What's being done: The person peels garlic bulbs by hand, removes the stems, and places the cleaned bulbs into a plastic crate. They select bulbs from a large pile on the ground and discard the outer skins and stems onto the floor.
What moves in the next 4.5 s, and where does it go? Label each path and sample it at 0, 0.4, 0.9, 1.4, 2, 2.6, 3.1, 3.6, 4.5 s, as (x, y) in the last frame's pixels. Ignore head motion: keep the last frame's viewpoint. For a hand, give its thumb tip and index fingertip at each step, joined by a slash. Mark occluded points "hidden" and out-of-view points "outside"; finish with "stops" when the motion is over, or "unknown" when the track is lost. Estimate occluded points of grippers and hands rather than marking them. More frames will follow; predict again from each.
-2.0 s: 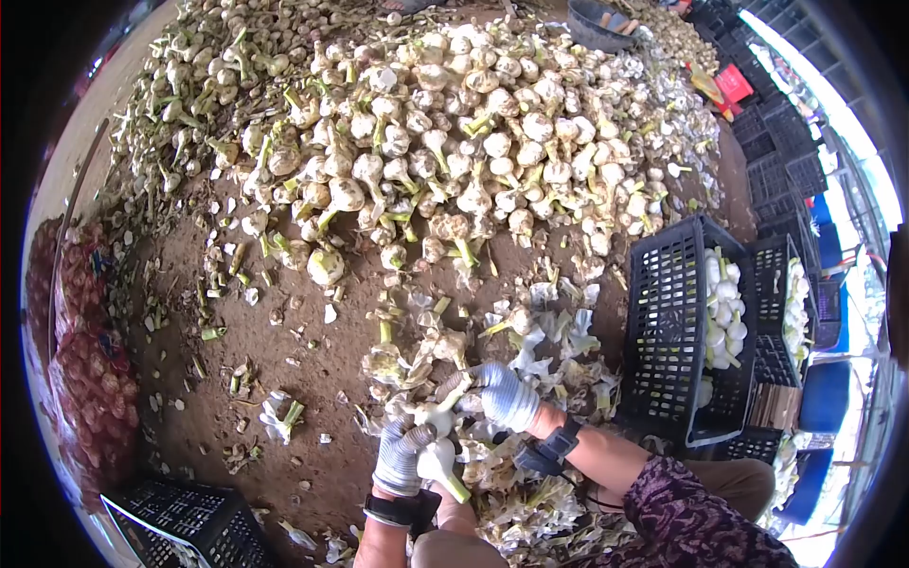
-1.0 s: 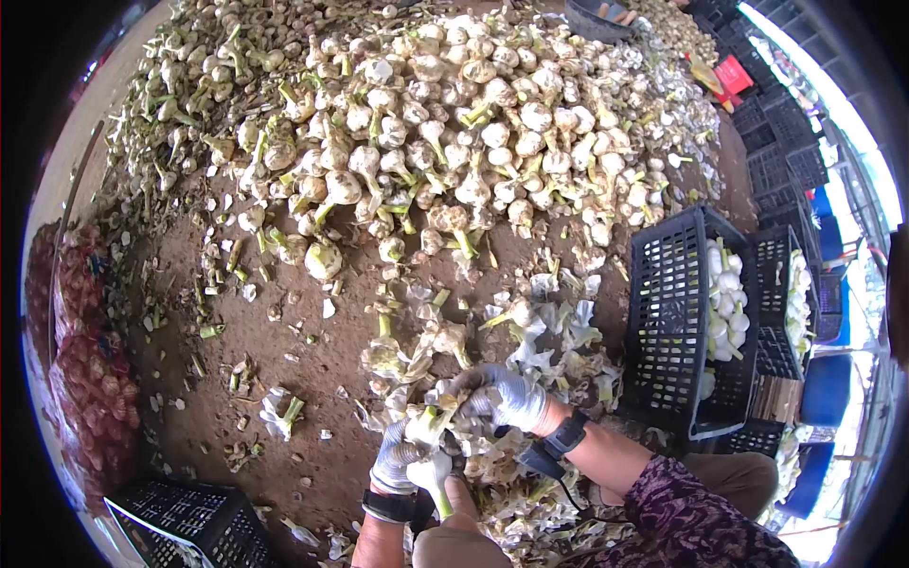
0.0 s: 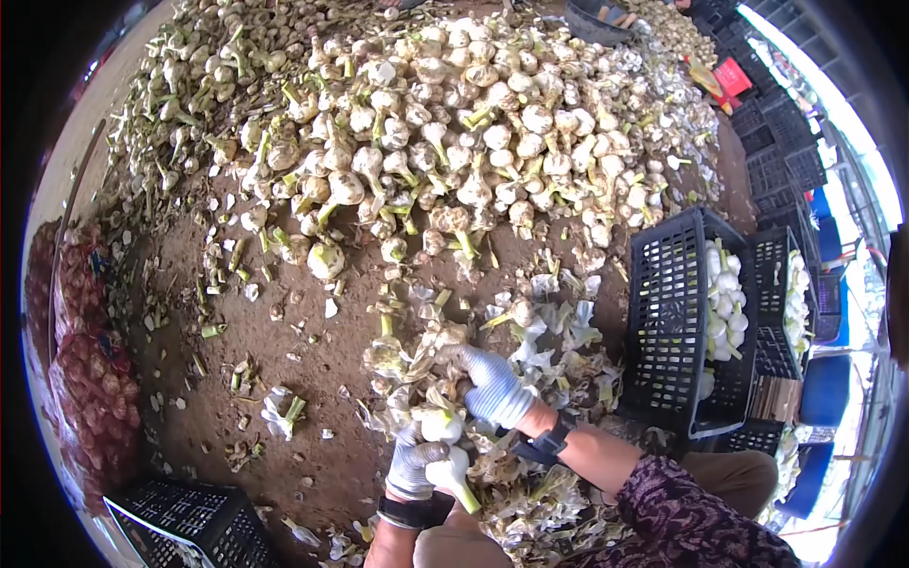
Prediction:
peeled white garlic bulb with green stem: (449, 470) (439, 462) (446, 471) (448, 471) (451, 469) (435, 460) (431, 464) (429, 458) (413, 464)
small garlic bulb with long stem: (442, 425) (427, 415) (439, 426) (443, 426) (439, 423) (454, 385) (456, 381) (448, 429) (422, 431)
left hand: (446, 452)/(451, 415) (424, 437)/(440, 408) (442, 448)/(450, 424) (448, 448)/(452, 426) (461, 442)/(462, 428) (425, 431)/(425, 418) (423, 436)/(428, 434) (424, 419)/(430, 415) (389, 433)/(413, 409)
right hand: (461, 381)/(440, 353) (480, 383)/(466, 354) (468, 387)/(464, 377) (452, 412)/(434, 380) (438, 397)/(422, 388) (500, 391)/(473, 382) (475, 401)/(460, 380) (471, 415)/(435, 414) (482, 408)/(468, 352)

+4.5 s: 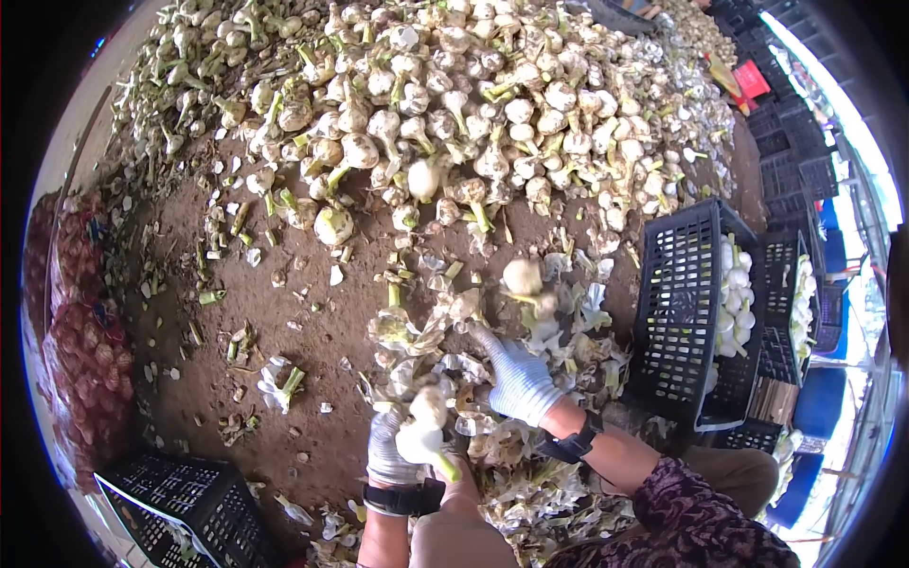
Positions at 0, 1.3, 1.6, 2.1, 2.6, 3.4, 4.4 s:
peeled white garlic bulb with green stem: (419, 443) (436, 431) (438, 429) (438, 435) (437, 438) (431, 434) (440, 438)
small garlic bulb with long stem: (429, 408) (436, 389) (433, 385) (439, 396) stops
left hand: (396, 409)/(420, 384) (420, 401)/(418, 396) (422, 403)/(419, 396) (421, 407)/(419, 400) (420, 404)/(425, 401) (413, 403)/(420, 402) (425, 411)/(424, 405)
right hand: (491, 386)/(480, 326) (456, 388)/(457, 384) (448, 397)/(459, 391) (463, 378)/(463, 374) (442, 409)/(442, 372) (462, 403)/(453, 379) (457, 405)/(459, 394)

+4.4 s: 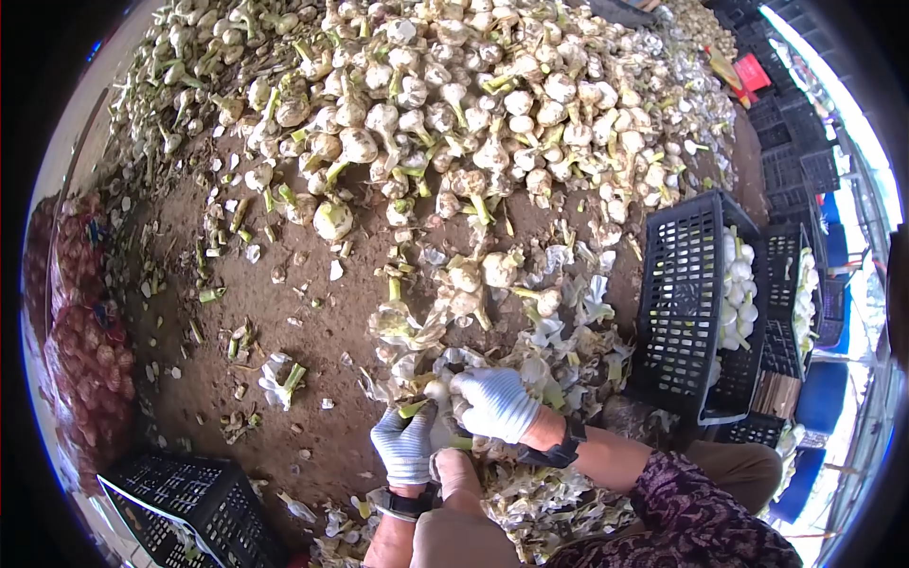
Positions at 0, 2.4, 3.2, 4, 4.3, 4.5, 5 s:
small garlic bulb with long stem: (439, 390) (645, 352) hidden hidden hidden hidden hidden
large garlic bulb with thick stem: (500, 268) (500, 268) (499, 290) (497, 353) (499, 353) (499, 365) (492, 370)
left hand: (427, 406)/(425, 400) (545, 375)/(546, 377) (484, 358)/(477, 323) (522, 371)/(494, 330) (526, 374)/(486, 331) (519, 387)/(489, 339) (467, 349)/(494, 352)
right hand: (459, 399)/(461, 388) (658, 369)/(662, 332) (517, 289)/(515, 278) (522, 332)/(516, 297) (525, 335)/(516, 299) (521, 344)/(517, 306) (529, 373)/(528, 328)

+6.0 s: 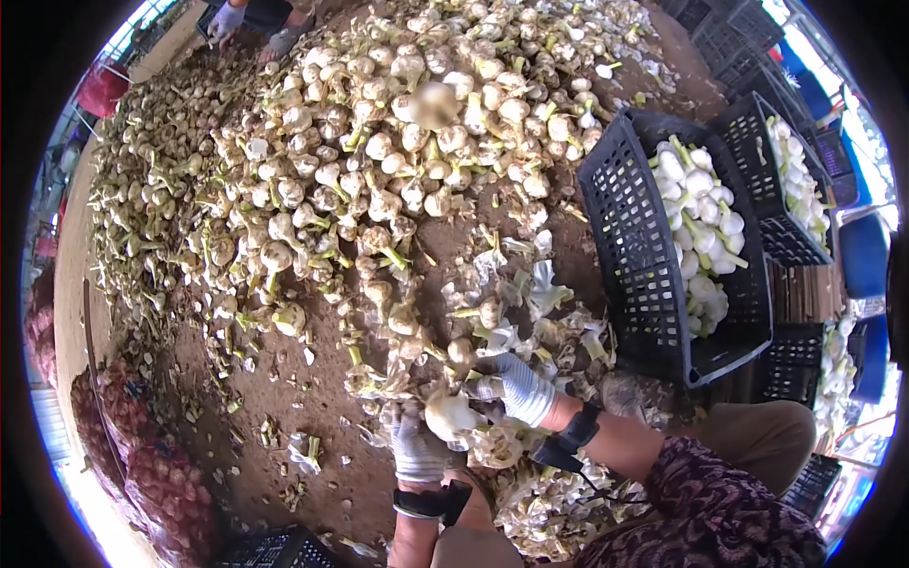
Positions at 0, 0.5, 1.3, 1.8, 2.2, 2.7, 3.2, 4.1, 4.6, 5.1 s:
large garlic bulb with thick stem: (449, 416) (473, 401) (464, 395) (734, 281) hidden hidden hidden hidden hidden hidden
garlic bulb with thin yellow-green stem: (490, 312) (490, 312) (490, 312) (490, 312) (485, 317) (452, 409) (444, 414) (432, 423) (457, 415) (471, 372)
left hand: (422, 404)/(421, 387) (469, 442)/(468, 434) (443, 432)/(451, 412) (521, 480)/(519, 472) (470, 425)/(467, 407) (468, 417)/(441, 389) (434, 419)/(438, 398) (397, 413)/(434, 404) (422, 412)/(402, 392) (450, 452)/(445, 443)
right hand: (467, 392)/(458, 382) (476, 364)/(473, 363) (486, 366)/(471, 378) (627, 264)/(591, 283) (480, 323)/(479, 309) (448, 388)/(447, 370) (464, 401)/(446, 368) (460, 395)/(438, 371) (467, 386)/(463, 386) (491, 351)/(486, 355)

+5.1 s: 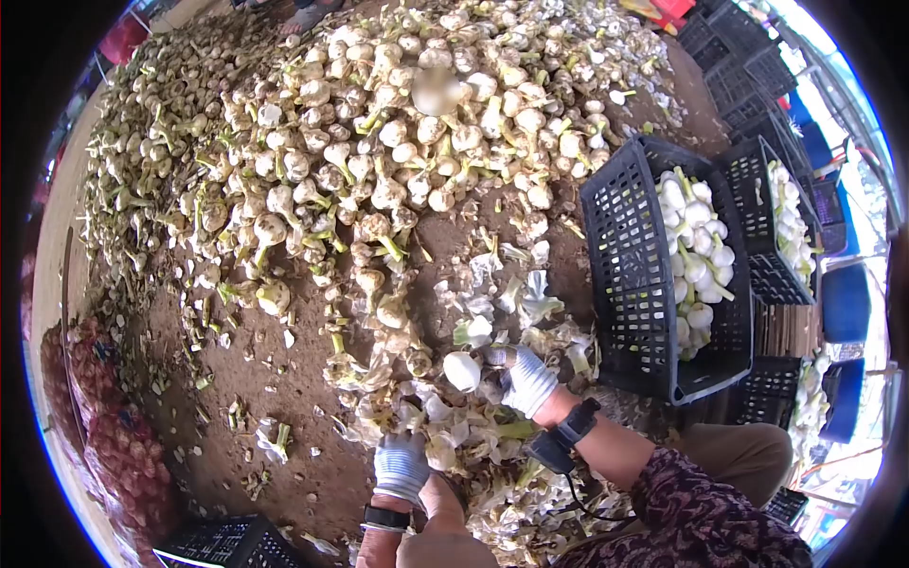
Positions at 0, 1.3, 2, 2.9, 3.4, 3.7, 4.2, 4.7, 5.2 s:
garlic bulb with thin yellow-green stem: (462, 371) (450, 394) (462, 405) (448, 415) (448, 404) (455, 412) (482, 401) (711, 321) (711, 321)
brown-skinned garlic bulb with green stem: hidden hidden hidden hidden hidden hidden (548, 299) (542, 287) (454, 403)
left hand: (428, 452)/(424, 443) (440, 407)/(435, 408) (450, 417)/(451, 417) (443, 403)/(428, 406) (435, 415)/(428, 422) (449, 430)/(435, 436) (443, 423)/(436, 420) (494, 471)/(492, 458) (465, 421)/(451, 379)
right hand: (486, 351)/(479, 355) (468, 378)/(461, 376) (476, 384)/(469, 381) (459, 396)/(455, 398) (465, 390)/(458, 390) (467, 395)/(462, 393) (518, 374)/(498, 369) (546, 293)/(556, 267) (482, 379)/(467, 364)

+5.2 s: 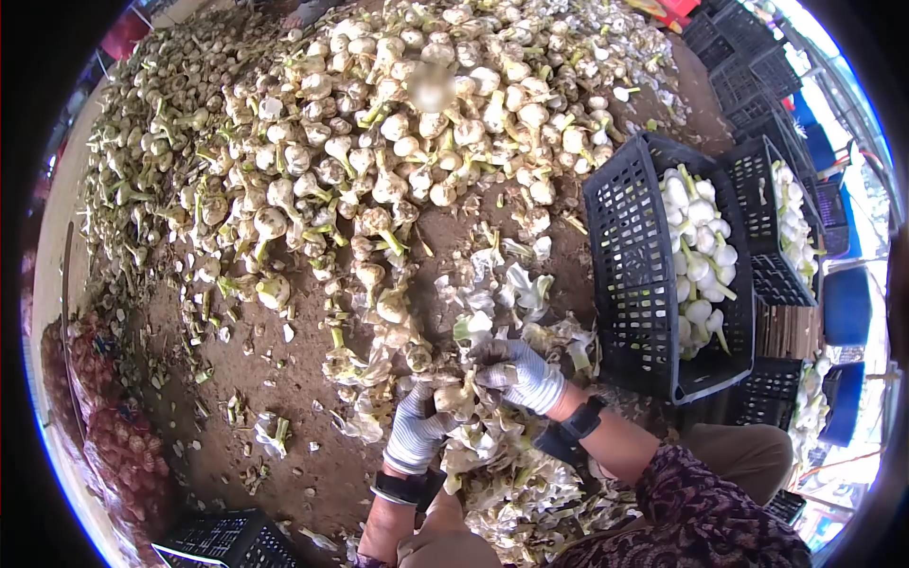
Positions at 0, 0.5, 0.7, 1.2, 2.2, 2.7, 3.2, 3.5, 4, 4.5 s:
brown-skinned garlic bulb with green stem: (453, 399) (447, 404) (439, 400) (425, 397) (438, 413) (457, 386) (645, 342) hidden hidden hidden
dirty brown garlic bulb: (418, 356) (418, 356) (418, 356) (418, 356) (418, 356) (418, 356) (418, 356) (418, 356) (393, 397) (392, 406)
left hand: (464, 418)/(450, 375) (465, 417)/(446, 378) (457, 408)/(433, 381) (435, 405)/(422, 384) (408, 400)/(396, 386) (377, 425)/(377, 413) (436, 433)/(427, 433) (464, 466)/(458, 459) (400, 406)/(388, 382) (406, 412)/(390, 400)
right hand: (481, 376)/(467, 360) (456, 383)/(448, 358) (456, 390)/(445, 359) (449, 403)/(438, 360) (456, 385)/(448, 382) (479, 365)/(474, 367) (638, 313)/(621, 322) (449, 371)/(432, 342) (413, 370)/(409, 367) (400, 389)/(394, 377)

